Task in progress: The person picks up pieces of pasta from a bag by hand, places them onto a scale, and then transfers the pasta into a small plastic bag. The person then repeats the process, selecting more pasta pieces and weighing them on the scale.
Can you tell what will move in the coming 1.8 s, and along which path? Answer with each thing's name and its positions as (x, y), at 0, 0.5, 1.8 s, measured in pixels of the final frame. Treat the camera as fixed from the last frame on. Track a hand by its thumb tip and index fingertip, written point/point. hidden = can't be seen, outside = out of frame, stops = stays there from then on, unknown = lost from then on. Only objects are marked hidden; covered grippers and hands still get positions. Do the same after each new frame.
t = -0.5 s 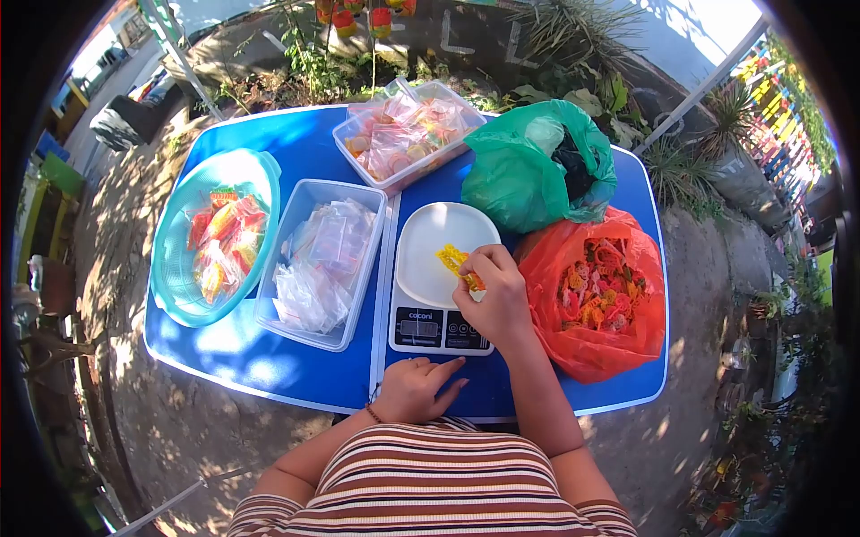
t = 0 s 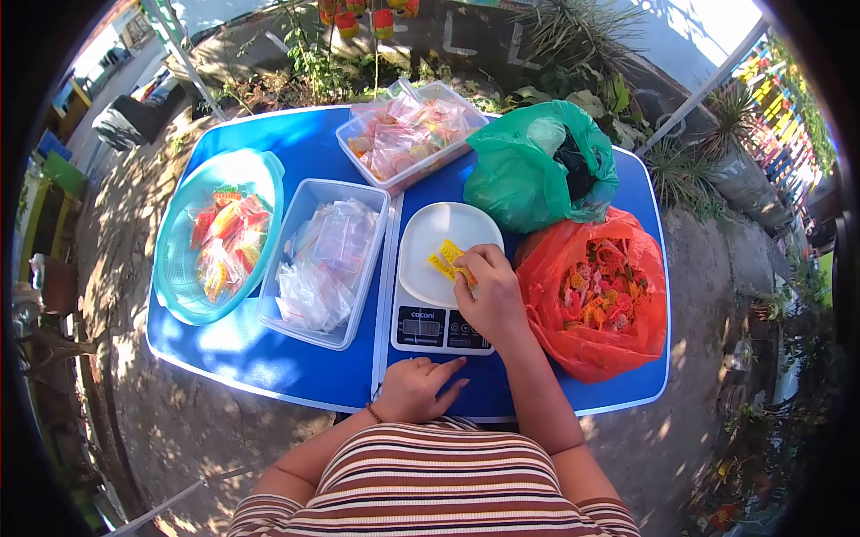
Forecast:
left hand: (463, 383)/(460, 363) (464, 382)/(461, 363) (352, 284)/(350, 265)
right hand: (464, 276)/(461, 264) (484, 276)/(481, 257) (428, 319)/(416, 297)

